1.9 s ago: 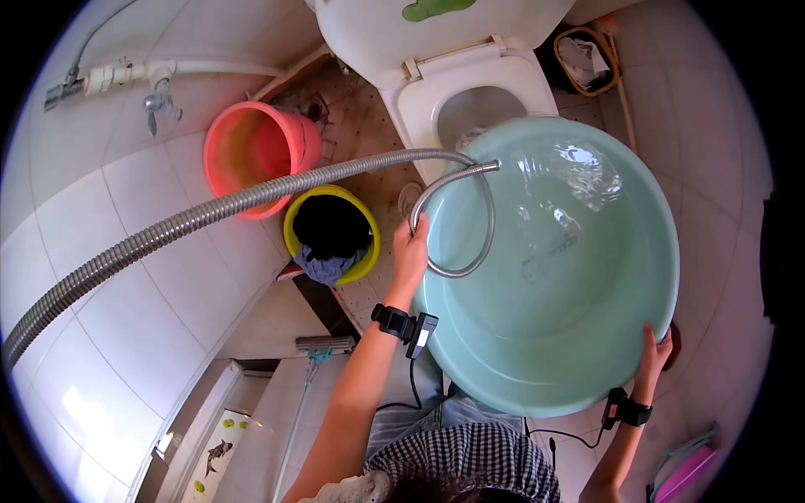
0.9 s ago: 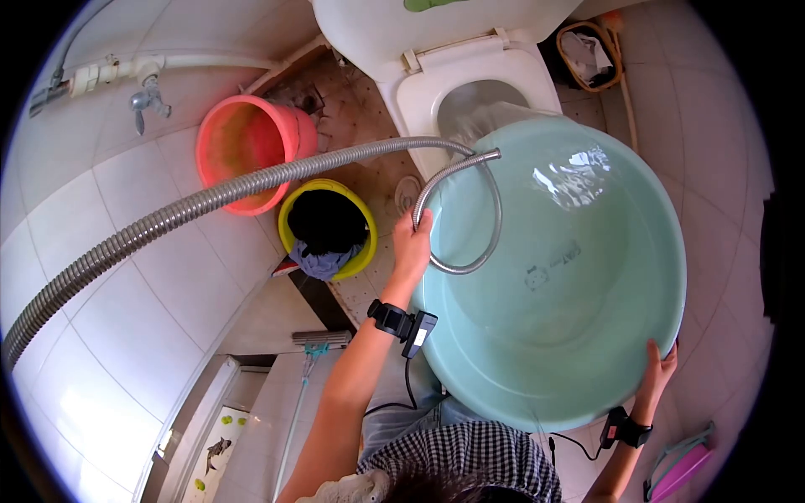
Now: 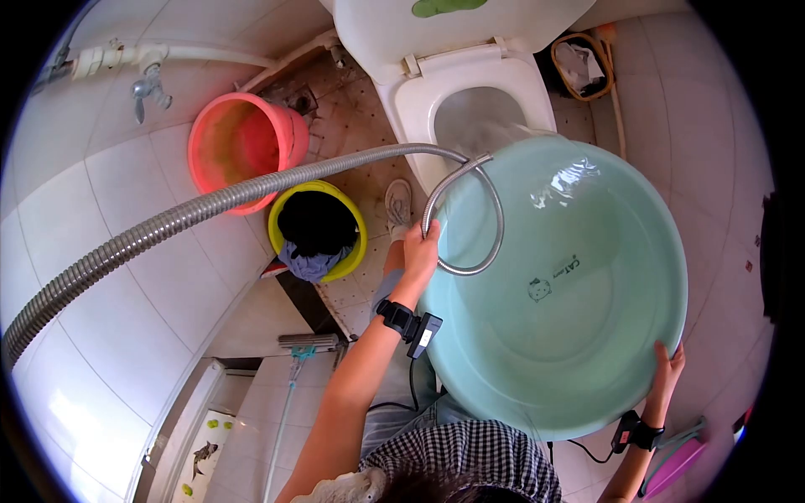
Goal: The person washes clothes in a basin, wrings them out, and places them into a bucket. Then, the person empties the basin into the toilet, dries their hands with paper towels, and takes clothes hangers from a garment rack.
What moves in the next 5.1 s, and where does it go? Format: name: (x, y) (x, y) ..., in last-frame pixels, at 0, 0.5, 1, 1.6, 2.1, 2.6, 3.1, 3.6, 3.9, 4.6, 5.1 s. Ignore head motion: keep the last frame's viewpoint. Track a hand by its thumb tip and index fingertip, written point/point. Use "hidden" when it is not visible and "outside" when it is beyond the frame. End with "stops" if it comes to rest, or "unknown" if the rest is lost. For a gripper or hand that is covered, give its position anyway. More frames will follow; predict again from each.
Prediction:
large mint-green basin: (556, 287) (556, 288) (568, 286) (582, 278) (575, 277) (515, 189) (487, 149) (483, 149) (458, 171) stops
flexible metal shower hose: (304, 172) (281, 169) (280, 174) (288, 203) (287, 231) (197, 174) (199, 112) (150, 164) (174, 163) hidden hidden
left hand: (435, 220)/(437, 233) (439, 216)/(440, 232) (448, 211)/(449, 228) (473, 219)/(482, 232) (489, 230)/(503, 245) (367, 187)/(376, 191) (391, 171)/(390, 162) (481, 224)/(482, 222) (474, 235)/(479, 224) (368, 444)/(370, 430) (431, 473)/(432, 460)
right hand: (660, 342)/(663, 332) (687, 329)/(680, 326) (724, 322)/(713, 308) unknown

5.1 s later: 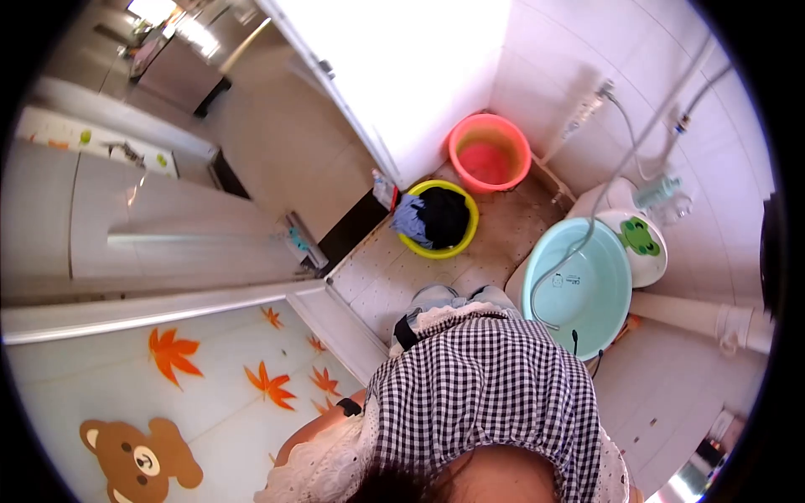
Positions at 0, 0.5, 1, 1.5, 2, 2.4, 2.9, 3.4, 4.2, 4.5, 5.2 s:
left hand: (385, 401)/(389, 394) (400, 422)/(402, 413) (289, 287)/(275, 272) (138, 199)/(136, 193) (54, 142)/(59, 126) (82, 58)/(84, 46) (181, 0)/outside outside outside outside outside
right hand: (544, 392)/(541, 386) (552, 359)/(547, 354) (470, 161)/(468, 156) (189, 60)/(182, 70) (116, 41)/(122, 36) outside/(133, 0) outside outside outside outside outside

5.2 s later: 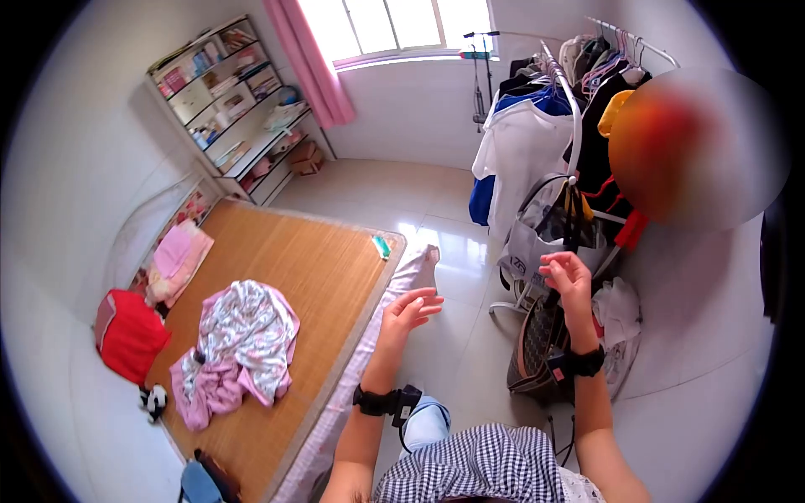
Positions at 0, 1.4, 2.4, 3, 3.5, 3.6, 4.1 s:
bunch of pink, purple and blue hangers: (609, 63) (609, 63) (610, 66) (582, 47) (513, 26) (496, 28) (411, 47)
left hand: (421, 301)/(432, 293) (578, 60)/(590, 65) (608, 59)/(611, 65) (586, 35)/(592, 39) (515, 23)/(529, 23) (500, 21)/(511, 19) (413, 42)/(415, 43)
right hand: (555, 262)/(549, 261) (601, 64)/(609, 67) (611, 65)/(609, 70) (582, 42)/(579, 45) (508, 42)/(509, 47) (492, 44)/(494, 49) (422, 64)/(425, 64)

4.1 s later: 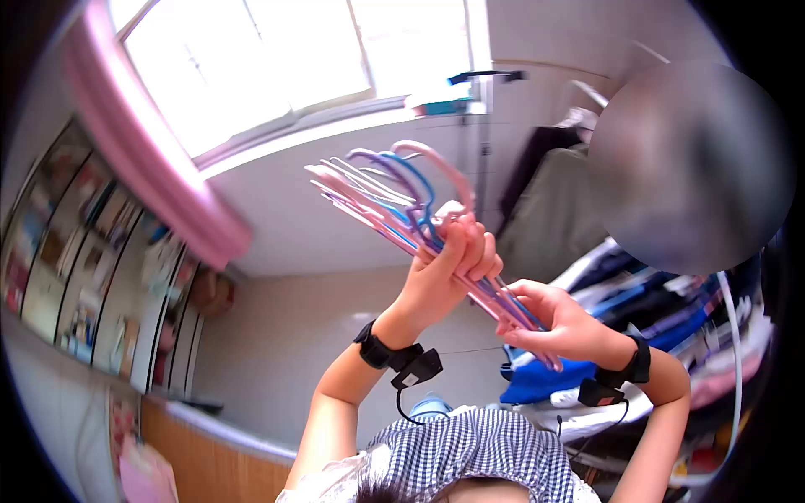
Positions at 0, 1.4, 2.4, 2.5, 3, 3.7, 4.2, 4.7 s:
bunch of pink, purple and blue hangers: (443, 254) (150, 348) (95, 363) (96, 364) (96, 365) (99, 364) (103, 368) (107, 378)
left hand: (450, 226)/(465, 235) (138, 330)/(137, 325) (97, 363)/(98, 360) (98, 364)/(99, 361) (99, 365)/(98, 362) (100, 365)/(98, 362) (105, 371)/(103, 368) (109, 382)/(107, 379)
right hand: (507, 342)/(494, 307) (170, 313)/(166, 313) (128, 322)/(131, 324) (129, 323)/(132, 325) (127, 326)/(128, 327) (151, 301)/(151, 297) (134, 319)/(136, 320) (127, 334)/(128, 333)

